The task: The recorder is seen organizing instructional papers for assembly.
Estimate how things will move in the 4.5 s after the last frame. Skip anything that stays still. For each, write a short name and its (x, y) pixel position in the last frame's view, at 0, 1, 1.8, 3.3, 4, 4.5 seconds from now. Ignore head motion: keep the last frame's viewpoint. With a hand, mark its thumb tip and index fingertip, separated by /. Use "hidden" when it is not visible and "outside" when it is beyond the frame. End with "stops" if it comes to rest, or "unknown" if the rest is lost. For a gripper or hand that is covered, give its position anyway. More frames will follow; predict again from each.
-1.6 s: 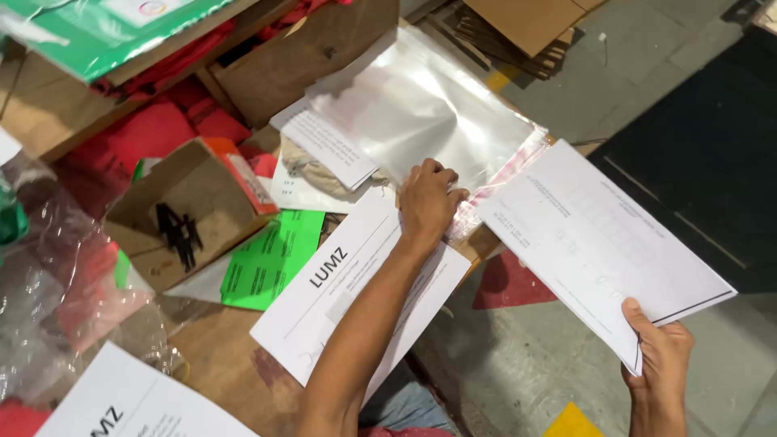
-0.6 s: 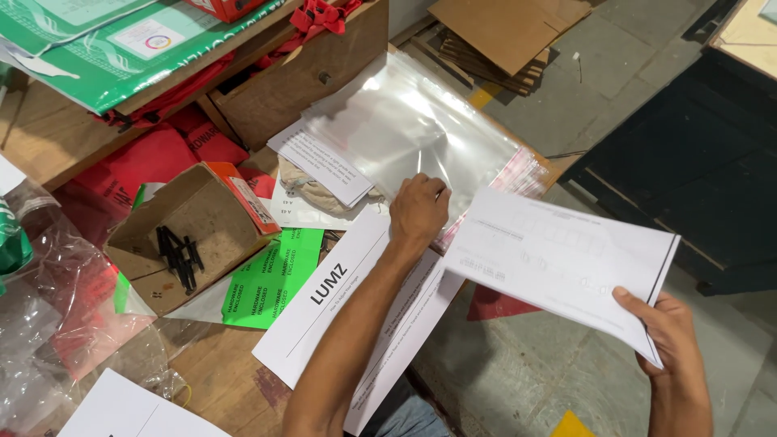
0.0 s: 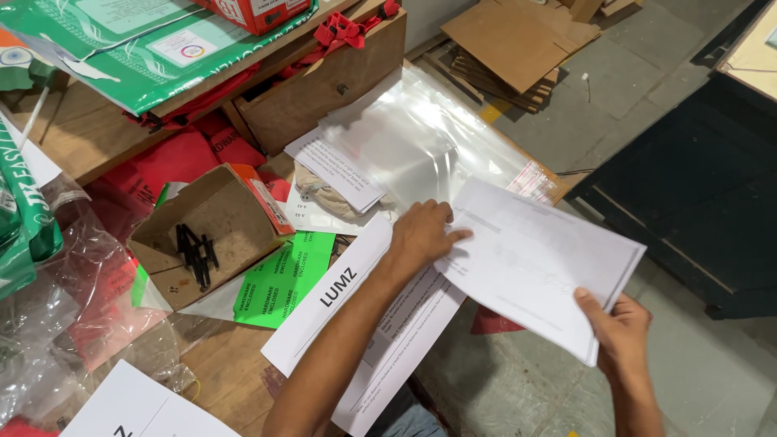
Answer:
folded white instruction papers: (538, 265) (498, 236) (468, 194) (418, 187) stops
clear plastic sleeve: (425, 158) (458, 200) (475, 197) (426, 198) stops
left hand: (467, 236)/(447, 225) (453, 249)/(454, 250) (473, 276)/(465, 258) (394, 284)/(391, 251) (396, 266)/(371, 237) (394, 258)/(372, 232)
right hand: (584, 295)/(582, 290) (539, 304)/(532, 293) (486, 262)/(488, 262) (410, 288)/(411, 270) (543, 284)/(561, 269) (404, 290)/(393, 261)

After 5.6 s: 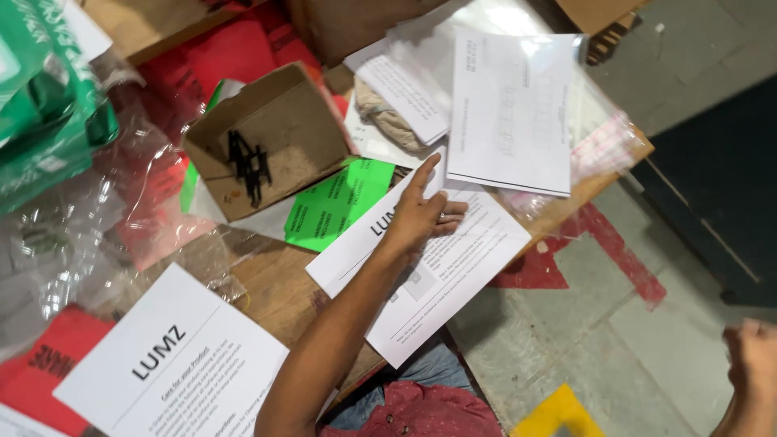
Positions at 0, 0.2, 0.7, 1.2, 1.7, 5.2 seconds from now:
folded white instruction papers: (512, 113) (512, 113) (506, 109) (515, 109) (506, 103) outside
clear plastic sleeve: (517, 125) (517, 125) (511, 118) (520, 114) (511, 106) outside
left hand: (444, 195)/(436, 159) (438, 197)/(440, 163) (440, 195)/(443, 187) (451, 177)/(429, 152) (450, 190)/(466, 163) outside
right hand: (727, 336)/(740, 336) (667, 329)/(712, 301) (556, 220)/(547, 194) (563, 195)/(575, 201) (481, 188)/(494, 157) unknown

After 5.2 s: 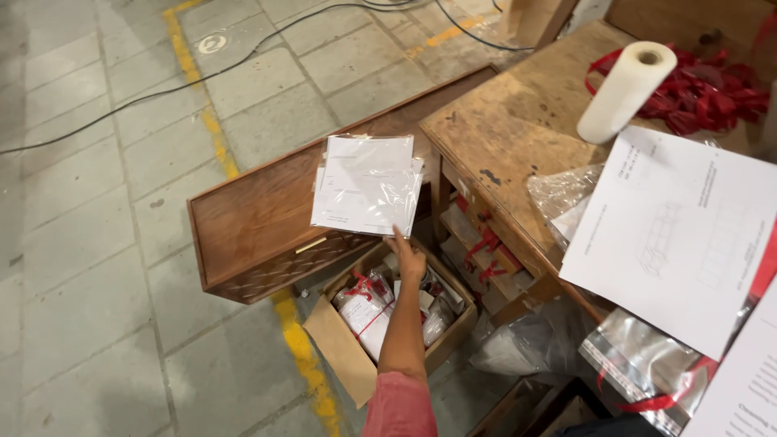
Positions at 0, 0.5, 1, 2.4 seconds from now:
folded white instruction papers: (367, 188) (406, 193) stops
clear plastic sleeve: (369, 189) (408, 195) stops
left hand: (419, 248)/(395, 218) (419, 235)/(408, 219) (526, 284)/(531, 269) outside

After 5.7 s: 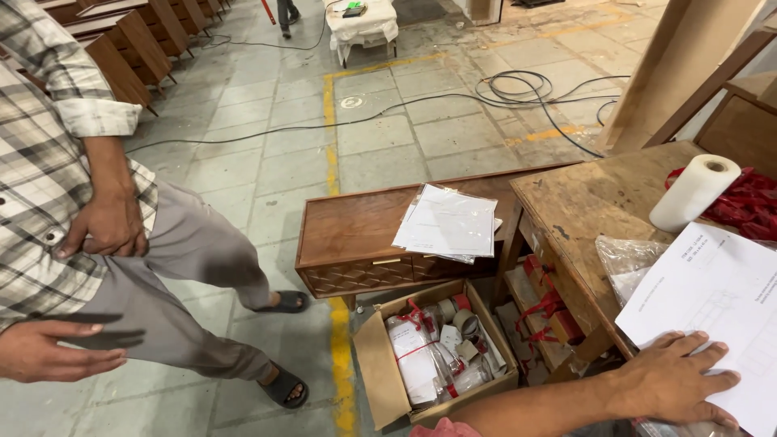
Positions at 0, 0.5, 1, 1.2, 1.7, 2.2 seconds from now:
left hand: (731, 422)/(738, 377) (740, 431)/(746, 385) (614, 344)/(613, 318) (517, 328)/(516, 299) (539, 337)/(543, 324) (616, 338)/(609, 327)

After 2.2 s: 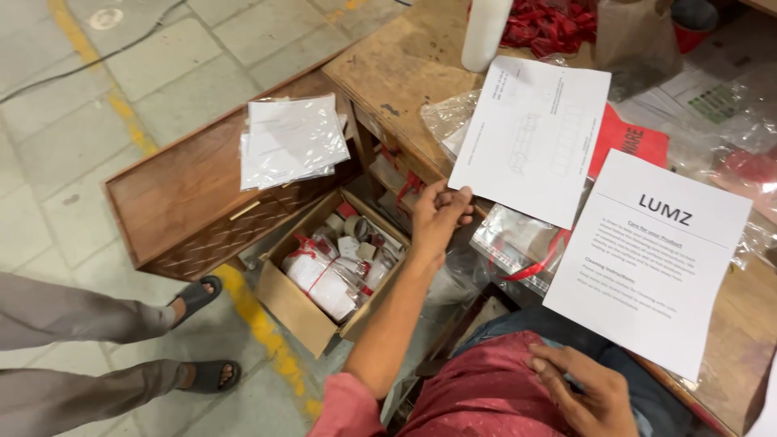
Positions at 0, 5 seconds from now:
assembly diagram sheet: (532, 138) (651, 357)
left hand: (464, 192)/(458, 183) (648, 371)/(656, 347)

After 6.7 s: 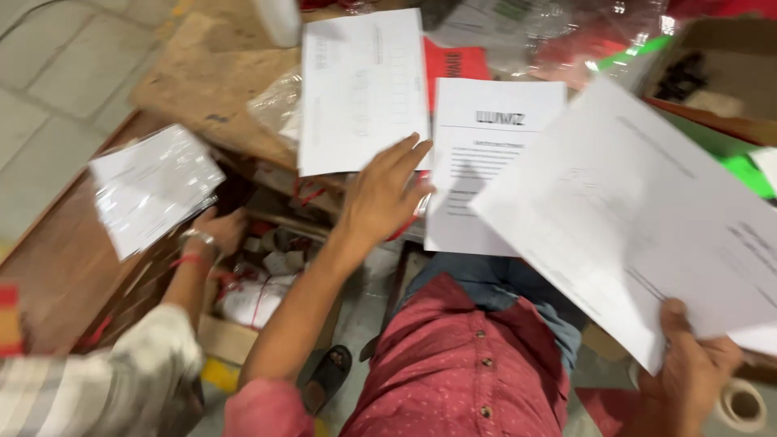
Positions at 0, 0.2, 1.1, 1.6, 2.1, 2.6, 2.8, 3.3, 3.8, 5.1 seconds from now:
assembly diagram sheet: (631, 218) (568, 226) (508, 198) (506, 198) (505, 198) (511, 185) (565, 186) (489, 214) (653, 227) (573, 227)
LUMZ hinge instruction sheet: outside outside outside outside outside outside outside (748, 362) outside (612, 256)
left hand: (428, 199)/(428, 146) (512, 326)/(556, 277) (496, 245)/(537, 226) (495, 243)/(538, 225) (494, 244)/(536, 226) (487, 230)/(517, 203) (511, 231)/(514, 208) (502, 267)/(539, 235) (522, 296)/(594, 291) (504, 295)/(490, 297)
right hand: (669, 305)/(672, 298) (610, 310)/(608, 304) (601, 323)/(633, 287) (616, 325)/(626, 290) (639, 315)/(640, 292) outside outside outside outside (644, 279)/(701, 257)

